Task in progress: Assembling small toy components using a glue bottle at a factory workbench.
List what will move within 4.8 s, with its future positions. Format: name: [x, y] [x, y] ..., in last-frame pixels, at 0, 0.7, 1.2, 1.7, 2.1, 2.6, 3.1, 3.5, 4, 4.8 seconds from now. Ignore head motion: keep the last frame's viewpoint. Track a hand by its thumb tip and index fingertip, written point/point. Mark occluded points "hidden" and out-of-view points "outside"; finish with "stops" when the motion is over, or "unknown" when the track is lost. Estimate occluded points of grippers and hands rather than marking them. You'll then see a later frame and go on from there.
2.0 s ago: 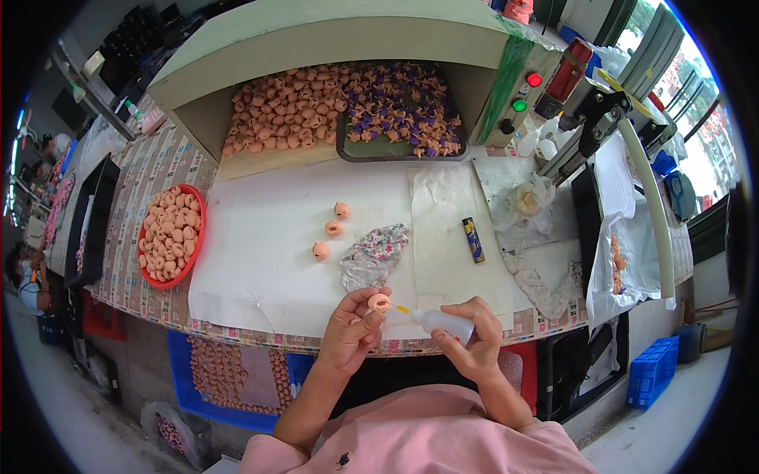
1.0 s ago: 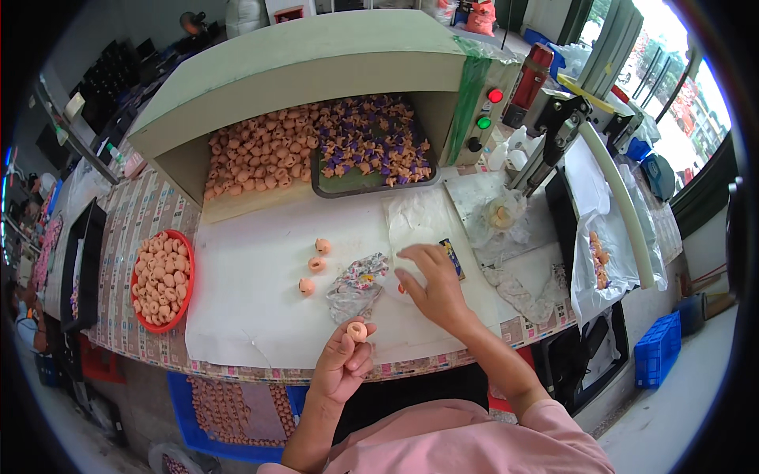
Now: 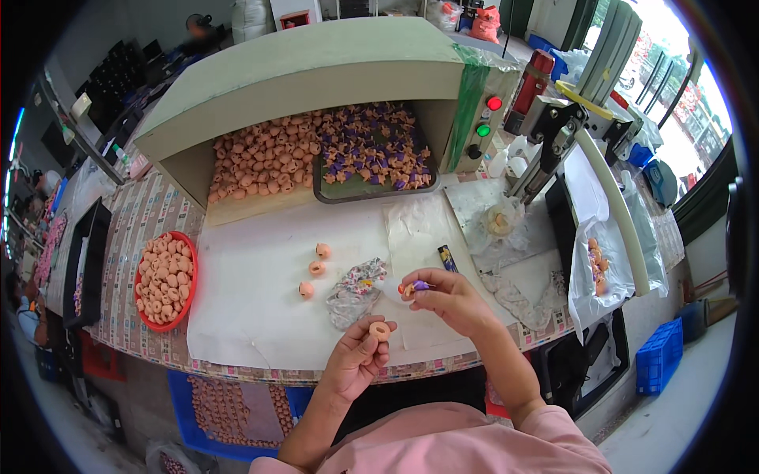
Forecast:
long cream press lever: [619, 199] [619, 199] [619, 199] [619, 199] [593, 83] [619, 204] stops
peach doll head: [379, 331] [413, 338] [416, 345] [421, 342] [426, 351] [413, 335] [441, 272] [504, 224] [508, 225] [500, 220]
peach doll head: hidden [394, 350] [393, 351] [400, 348] hidden hidden hidden hidden hidden [435, 264]
purple and peach doll body: [415, 288] [437, 332] [437, 341] [441, 336] [446, 341] [432, 323] [474, 261] [499, 241] [522, 222] hidden
assembled purple and peach doll: [500, 223] [500, 223] [500, 223] [500, 223] [500, 223] [509, 228] [616, 273] hidden hidden hidden
left hand: [370, 337]/[379, 318] [422, 346]/[421, 328] [426, 351]/[424, 338] [433, 345]/[431, 335] [442, 352]/[444, 342] [435, 338]/[438, 326] [481, 274]/[477, 266] [529, 219]/[517, 208] [529, 235]/[521, 217] [440, 263]/[443, 252]
right hand: [418, 291]/[405, 282] [434, 342]/[433, 324] [433, 352]/[435, 337] [486, 297]/[488, 282] [621, 100]/[617, 78] [523, 236]/[527, 223] [631, 268]/[633, 261] [591, 280]/[593, 271] [615, 120]/[633, 105] [527, 282]/[531, 260]

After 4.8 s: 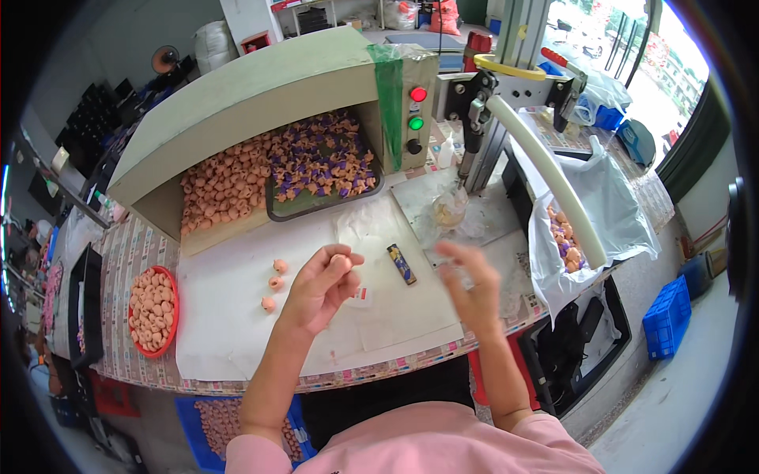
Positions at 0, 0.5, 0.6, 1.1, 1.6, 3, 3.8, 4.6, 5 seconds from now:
white glue bottle with yellow nozzle: [358, 294] [365, 302] [380, 305] [407, 335] [401, 338] [407, 343] [351, 295] [354, 286] [354, 286]
peach doll head: [340, 264] [304, 332] [308, 330] [319, 330] [326, 332] [329, 332] [312, 342] [302, 354] [324, 330]
purple and peach doll body: hidden hidden hidden hidden hidden hidden hidden [327, 174] [346, 313]
left hand: [343, 263]/[349, 251] [290, 335]/[302, 316] [295, 333]/[306, 316] [309, 334]/[324, 319] [313, 331]/[331, 319] [324, 342]/[327, 320] [295, 343]/[314, 330] [285, 354]/[306, 340] [316, 338]/[327, 318]
right hand: [446, 270]/[448, 246] [342, 312]/[341, 288] [348, 319]/[350, 295] [351, 350]/[368, 326] [350, 352]/[365, 327] [363, 351]/[376, 332] [328, 301]/[329, 285] [327, 181]/[323, 173] [348, 320]/[341, 301]

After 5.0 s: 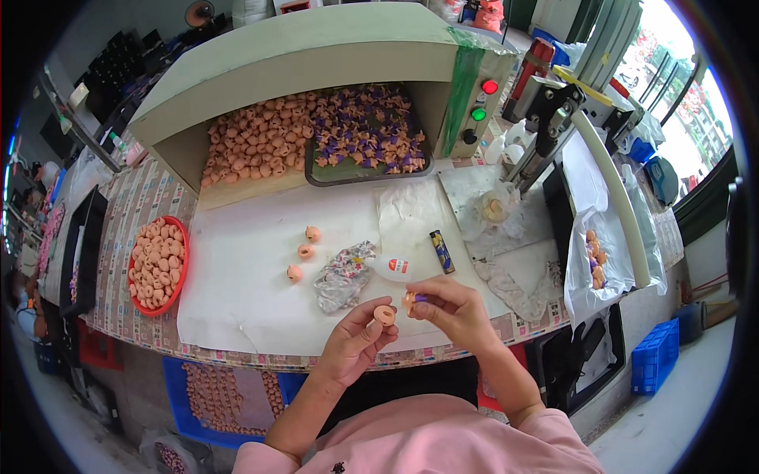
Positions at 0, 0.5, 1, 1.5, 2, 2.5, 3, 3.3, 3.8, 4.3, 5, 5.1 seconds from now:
white glue bottle with yellow nozzle: [394, 268] [394, 268] [394, 268] [394, 268] [394, 268] [394, 268] [394, 268] [394, 268] [394, 268] [394, 268] [421, 293] [446, 307]
peach doll head: [495, 206] [495, 206] [495, 206] [495, 206] [508, 220] [602, 259] hidden hidden hidden hidden hidden hidden
peach doll head: [384, 315] [404, 332] [405, 327] [394, 331] [400, 319] [464, 238] [501, 215] [501, 213] [497, 214] stops
peach doll head: [312, 233] [312, 233] [312, 233] [312, 233] [312, 233] [312, 233] [312, 233] [312, 233] [312, 233] [312, 233] [341, 283] [364, 301]
peach doll head: [305, 251] [305, 251] [305, 251] [305, 251] [305, 251] [305, 251] [305, 251] [305, 251] [305, 251] [305, 251] [334, 303] [358, 319]
peach doll head: [294, 273] [294, 273] [294, 273] [294, 273] [294, 273] [294, 273] [294, 273] [294, 273] [294, 273] [309, 293] [332, 323] [352, 337]
purple and peach doll body: hidden hidden hidden [539, 212] [535, 229] hidden hidden hidden hidden hidden hidden hidden
purple and peach doll body: [415, 300] [426, 330] [422, 317] [409, 317] [423, 307] [489, 228] [511, 212] [512, 212] hidden hidden hidden hidden
left hand: [376, 323]/[386, 302] [400, 333]/[411, 322] [402, 327]/[409, 315] [396, 335]/[405, 319] [415, 326]/[421, 307] [496, 242]/[493, 239] [519, 220]/[515, 204] [517, 221]/[514, 206] [504, 235]/[505, 212] [322, 258]/[306, 232] [329, 282]/[350, 277] [347, 300]/[369, 295]
right hand: [416, 307]/[411, 286] [429, 337]/[419, 319] [490, 274]/[487, 258] [620, 111]/[615, 98] [530, 228]/[537, 216] [622, 270]/[625, 260] [586, 285]/[588, 272] [611, 128]/[635, 106] [680, 256]/[669, 225] [475, 282]/[477, 260] [416, 310]/[432, 288] [434, 323]/[451, 301]

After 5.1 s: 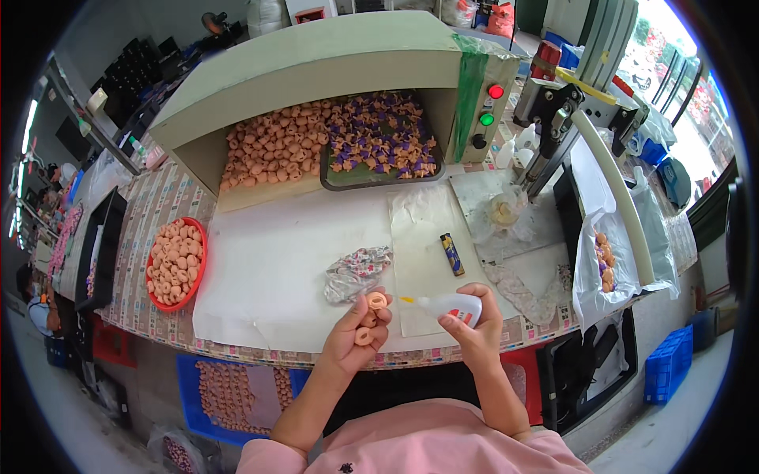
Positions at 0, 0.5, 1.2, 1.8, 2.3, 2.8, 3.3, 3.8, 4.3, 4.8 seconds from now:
white glue bottle with yellow nozzle: [454, 308] [455, 324] [458, 329] [457, 331] [456, 334] [460, 336] [463, 331] [444, 307] [407, 286] [426, 321]
peach doll head: [376, 301] [401, 309] [403, 311] [404, 312] [405, 313] [405, 313] [404, 313] [391, 316] [366, 316] [359, 313]
peach doll head: [369, 319] [387, 323] [388, 323] [389, 324] [389, 324] [389, 326] [388, 326] [371, 329] [353, 332] [346, 327]
peach doll head: [363, 337] [385, 345] [386, 345] [386, 347] [387, 347] [388, 348] [387, 348] [373, 351] [352, 352] [344, 348]
left hand: [355, 296]/[377, 292] [393, 317]/[404, 300] [399, 316]/[403, 300] [402, 322]/[403, 299] [402, 321]/[405, 300] [404, 323]/[406, 300] [404, 323]/[406, 300] [382, 322]/[390, 303] [356, 325]/[359, 305] [346, 318]/[351, 303]
right hand: [436, 319]/[453, 298] [436, 332]/[458, 307] [442, 335]/[463, 314] unknown

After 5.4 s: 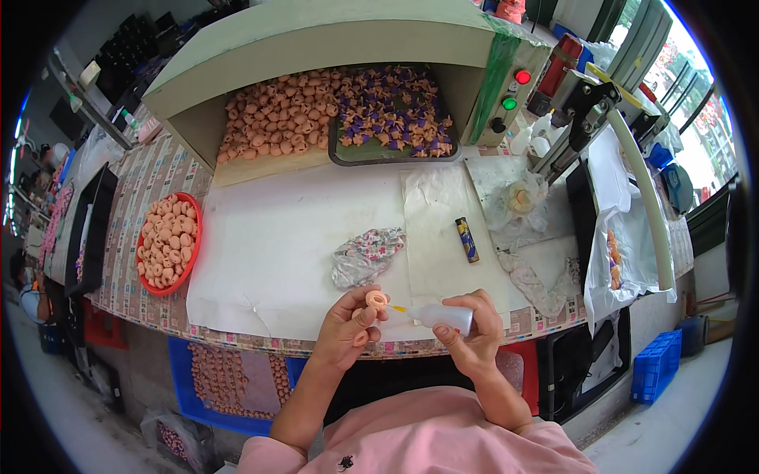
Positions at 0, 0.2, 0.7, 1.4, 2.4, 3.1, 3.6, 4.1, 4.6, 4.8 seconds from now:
white glue bottle with yellow nozzle: [445, 318] [445, 318] [447, 301] [412, 259] stops
long cream press lever: [652, 193] [652, 193] [652, 193] [652, 193] [652, 193] [652, 193] [652, 193] [658, 99] [575, 48] [575, 48]
peach doll head: [376, 300] [379, 300] [378, 301] [381, 312] [409, 319] [435, 337] [440, 332] [432, 331] [414, 324] [427, 319]
peach doll head: [359, 315] [360, 315] [366, 324] [374, 337] hidden [431, 338] [438, 332] hidden hidden hidden
peach doll head: [359, 339] [361, 339] [359, 337] [367, 358] [391, 354] hidden hidden hidden hidden hidden
purple and peach doll body: hidden hidden hidden hidden [435, 315] [471, 338] [475, 330] [468, 323] [446, 316] [465, 311]
left hand: [371, 310]/[376, 289] [374, 310]/[379, 290] [370, 306]/[378, 291] [367, 315]/[395, 305] [406, 324]/[420, 309] [456, 346]/[455, 330] [465, 337]/[459, 328] [457, 336]/[461, 326] [446, 335]/[450, 317] [463, 332]/[466, 312]
right hand: [433, 326]/[448, 303] [433, 326]/[449, 304] [432, 309]/[448, 288] [430, 172]/[426, 158] [443, 323]/[438, 306] [483, 340]/[477, 333] [485, 335]/[481, 329] [681, 132]/[678, 109] [559, 220]/[565, 209] [563, 224]/[574, 210]

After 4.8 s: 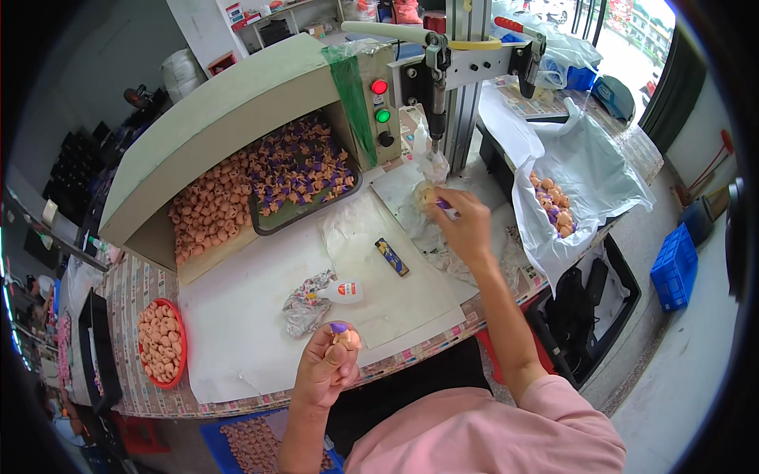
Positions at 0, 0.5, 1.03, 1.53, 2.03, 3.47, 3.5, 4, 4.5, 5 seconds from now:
white glue bottle with yellow nozzle: [344, 292] hidden hidden hidden hidden [400, 322] [399, 324] [391, 328] [386, 330] [394, 330]
long cream press lever: [385, 30] [385, 30] [385, 30] [458, 12] [513, 127] stops
peach doll head: [431, 198] [551, 204] hidden hidden hidden hidden hidden hidden hidden hidden
peach doll head: [347, 340] [407, 219] [436, 197] [430, 197] [425, 192] stops
peach doll head: hidden hidden hidden hidden [368, 243] [305, 341] [307, 341] stops
peach doll head: hidden hidden hidden hidden [369, 264] [305, 372] [305, 372] stops
purple and peach doll body: [444, 204] [566, 217] hidden hidden hidden hidden hidden hidden hidden hidden
purple and peach doll body: [339, 328] [406, 208] [433, 193] [425, 195] hidden hidden hidden hidden hidden hidden
left hand: [340, 347]/[346, 328] [418, 222]/[410, 218] [446, 196]/[435, 187] [438, 202]/[428, 188] [374, 237]/[373, 226] [305, 346]/[309, 327] [306, 347]/[309, 327] [311, 343]/[309, 327] stops
right hand: [441, 205]/[446, 186] [558, 206]/[562, 191] [504, 200]/[504, 186] outside [475, 227]/[471, 204] [338, 350]/[351, 323] [337, 350]/[350, 323] [335, 353]/[348, 325] [337, 350]/[343, 326] [342, 351]/[354, 327]

